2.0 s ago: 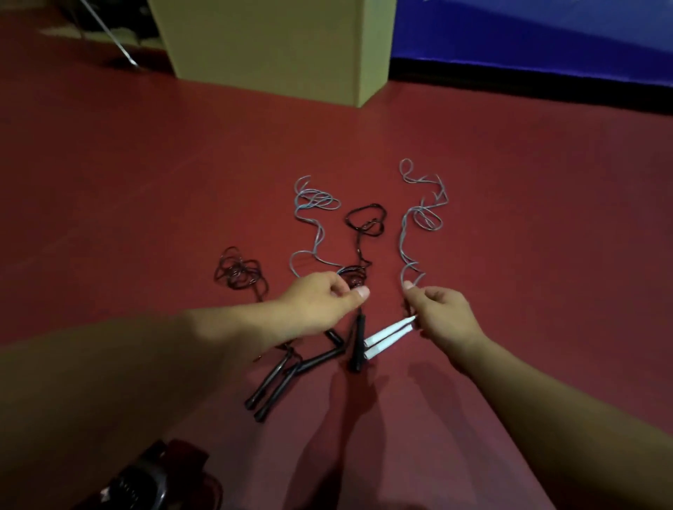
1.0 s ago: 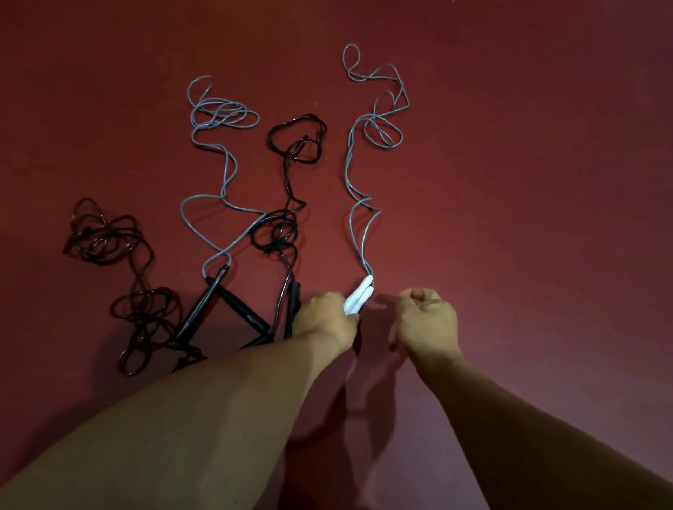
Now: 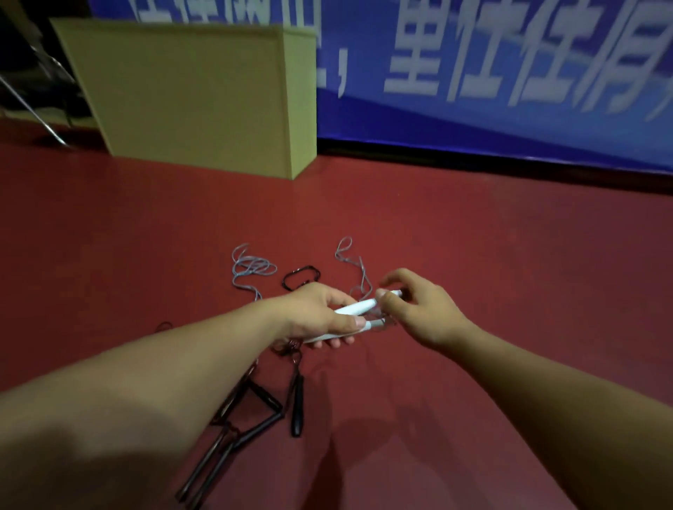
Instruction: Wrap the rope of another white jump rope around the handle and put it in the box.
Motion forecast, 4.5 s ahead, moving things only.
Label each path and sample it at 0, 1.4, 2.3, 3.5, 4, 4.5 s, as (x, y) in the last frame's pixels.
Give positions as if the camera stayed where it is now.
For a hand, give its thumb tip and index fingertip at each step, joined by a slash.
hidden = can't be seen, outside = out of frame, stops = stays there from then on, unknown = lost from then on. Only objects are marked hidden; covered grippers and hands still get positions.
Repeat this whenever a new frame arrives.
white-handled jump rope with gray cord: (352, 315) (342, 256) (370, 323) (326, 336) (360, 336) (356, 310)
left hand: (366, 321)/(367, 320) (379, 266)/(393, 274) (352, 362)/(353, 377) (322, 359)/(328, 366) unknown
right hand: (379, 291)/(379, 295) (378, 286)/(359, 323) (416, 269)/(402, 308) (489, 316)/(492, 326) (498, 283)/(493, 288) (459, 345)/(466, 359)

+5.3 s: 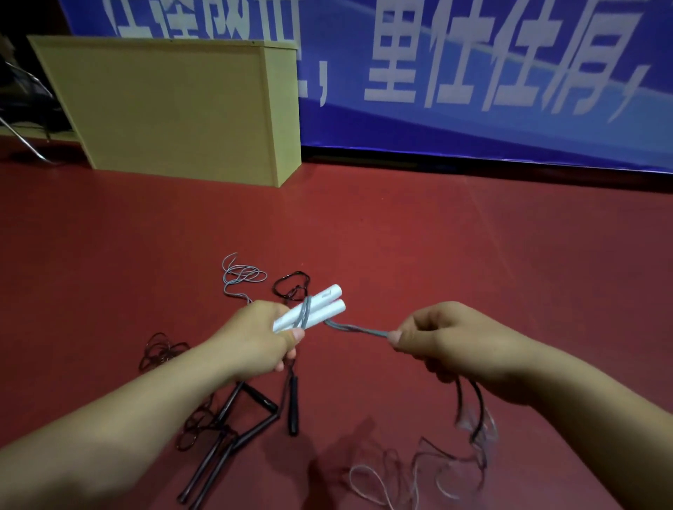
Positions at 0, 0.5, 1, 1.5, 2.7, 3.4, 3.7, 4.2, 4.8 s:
white-handled jump rope with gray cord: (306, 313) (382, 384) (357, 297) (310, 282) (376, 380) (346, 289) (326, 282) (316, 282) (329, 304)
left hand: (299, 330)/(300, 337) (359, 412)/(364, 406) (353, 333)/(351, 334) (308, 307)/(312, 306) (357, 401)/(360, 394) (342, 315)/(350, 315) (320, 306)/(331, 305) (312, 299)/(321, 302) (318, 326)/(323, 328)
right hand: (384, 338)/(401, 355) (401, 308)/(410, 321) (380, 331)/(378, 345) (365, 359)/(375, 359) (398, 306)/(400, 327) (374, 307)/(361, 324) (363, 332)/(363, 338) (366, 344)/(377, 350) (356, 351)/(362, 360)

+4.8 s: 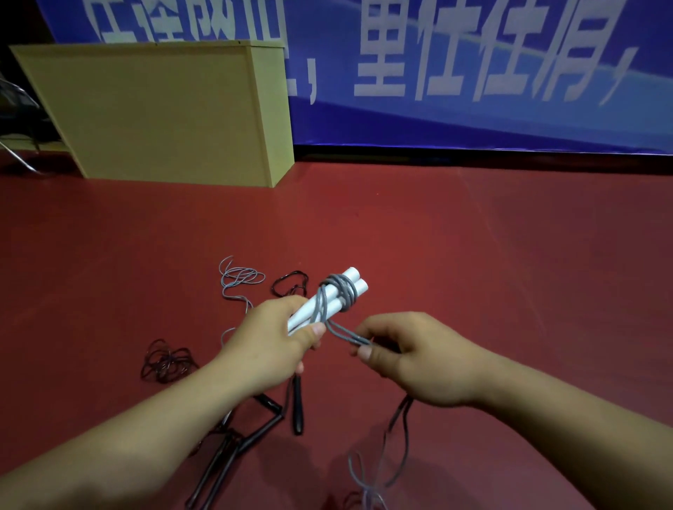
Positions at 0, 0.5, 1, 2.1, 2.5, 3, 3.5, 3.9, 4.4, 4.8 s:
white-handled jump rope with gray cord: (327, 301) (348, 335) (369, 384) (326, 267) (333, 251) (326, 239) (345, 295) (415, 375) (432, 341) (350, 267)
left hand: (317, 324)/(322, 325) (340, 353)/(341, 352) (355, 405)/(347, 406) (325, 288)/(332, 300) (328, 274)/(333, 288) (321, 258)/(323, 273) (337, 309)/(328, 303) (397, 386)/(388, 371) (408, 363)/(412, 371) (344, 285)/(338, 303)
right hand: (356, 347)/(362, 355) (389, 306)/(388, 316) (378, 337)/(413, 334) (368, 342)/(355, 332) (390, 314)/(375, 306) (386, 309)/(392, 316) (388, 319)/(393, 324) (421, 286)/(424, 304) (414, 318)/(428, 326) (379, 315)/(388, 335)

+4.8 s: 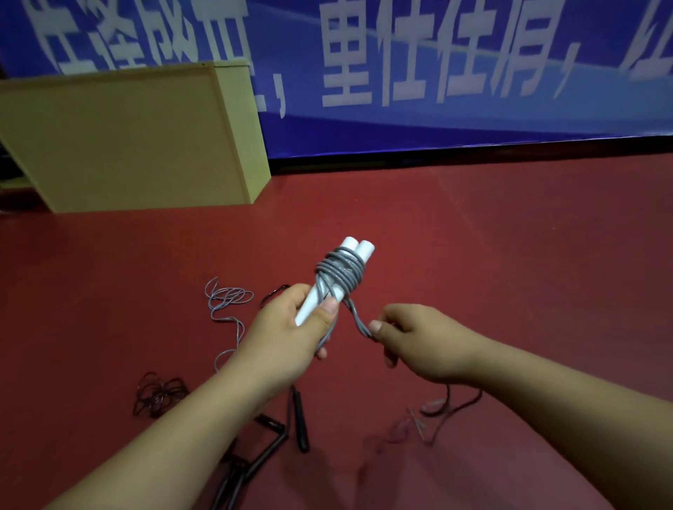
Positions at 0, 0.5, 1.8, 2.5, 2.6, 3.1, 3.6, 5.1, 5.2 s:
white-handled jump rope with gray cord: (336, 279) (313, 281) (390, 376) (380, 304) (367, 295) (336, 288) (333, 295) (367, 375) (374, 383)
left hand: (332, 297)/(328, 315) (311, 296)/(304, 312) (375, 396)/(366, 396) (372, 342)/(374, 342) (367, 327)/(366, 329) (333, 309)/(332, 324) (324, 315)/(320, 324) (362, 380)/(344, 379) (367, 387)/(342, 387)
right hand: (369, 322)/(381, 341) (344, 355)/(345, 356) (373, 316)/(395, 322) (383, 330)/(384, 339) (364, 334)/(365, 343) (370, 340)/(370, 350) (363, 331)/(359, 351) (371, 363)/(379, 364) (370, 361)/(378, 358)

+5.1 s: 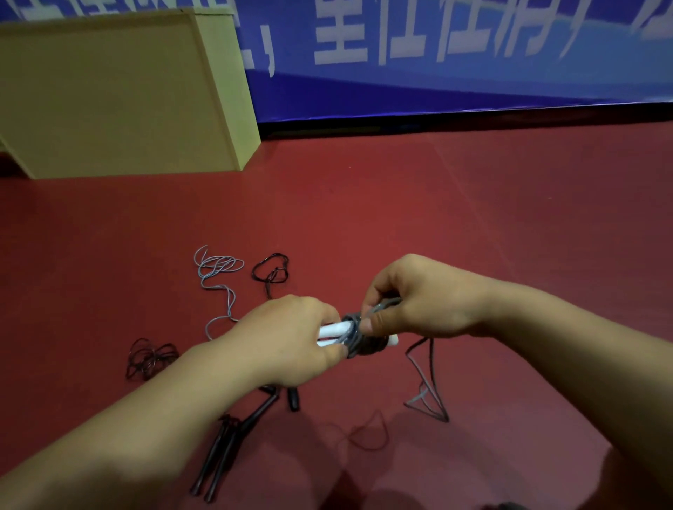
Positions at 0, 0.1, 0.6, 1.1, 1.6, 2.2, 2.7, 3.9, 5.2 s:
white-handled jump rope with gray cord: (354, 335) (361, 343) (404, 368) (358, 256) (326, 272) (297, 293) (325, 310) (376, 286) (316, 285)
left hand: (349, 341)/(331, 340) (354, 348)/(329, 347) (378, 382)/(369, 380) (351, 296)/(346, 298) (321, 291)/(310, 302) (291, 305)/(275, 312) (313, 318)/(293, 315) (348, 324)/(352, 314) (305, 292)/(289, 305)
right hand: (358, 324)/(366, 324) (358, 322)/(365, 319) (377, 307)/(380, 303) (357, 286)/(360, 304) (346, 329)/(338, 330) (351, 342)/(369, 353) (365, 288)/(364, 297) (373, 289)/(371, 305) (355, 304)/(368, 326)

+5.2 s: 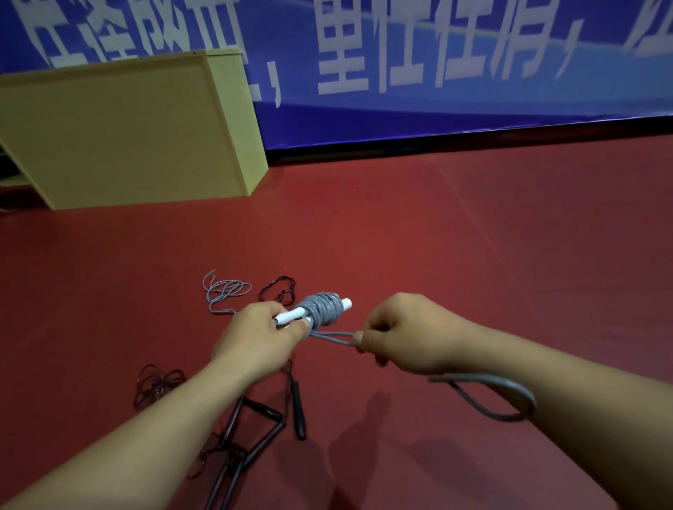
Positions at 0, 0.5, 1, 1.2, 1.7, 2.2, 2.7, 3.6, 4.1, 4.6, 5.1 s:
white-handled jump rope with gray cord: (317, 311) (358, 349) (392, 382) (404, 390) (353, 252) (325, 279) (336, 309) (410, 372) (393, 285) (362, 288) (344, 323)
left hand: (307, 318)/(291, 332) (340, 355)/(327, 351) (360, 382)/(344, 387) (362, 382)/(357, 388) (323, 283)/(331, 291) (310, 292)/(309, 313) (325, 314)/(313, 310) (366, 372)/(367, 374) (352, 325)/(366, 312) (345, 309)/(350, 320) (333, 325)/(332, 346)
right hand: (355, 330)/(368, 352) (375, 310)/(381, 324) (362, 315)/(371, 322) (367, 326)/(383, 326) (345, 323)/(369, 347) (347, 336)/(352, 345) (359, 351)/(359, 354) (378, 327)/(388, 322) (365, 303)/(381, 326) (364, 347)/(350, 350) (351, 357)/(347, 363)

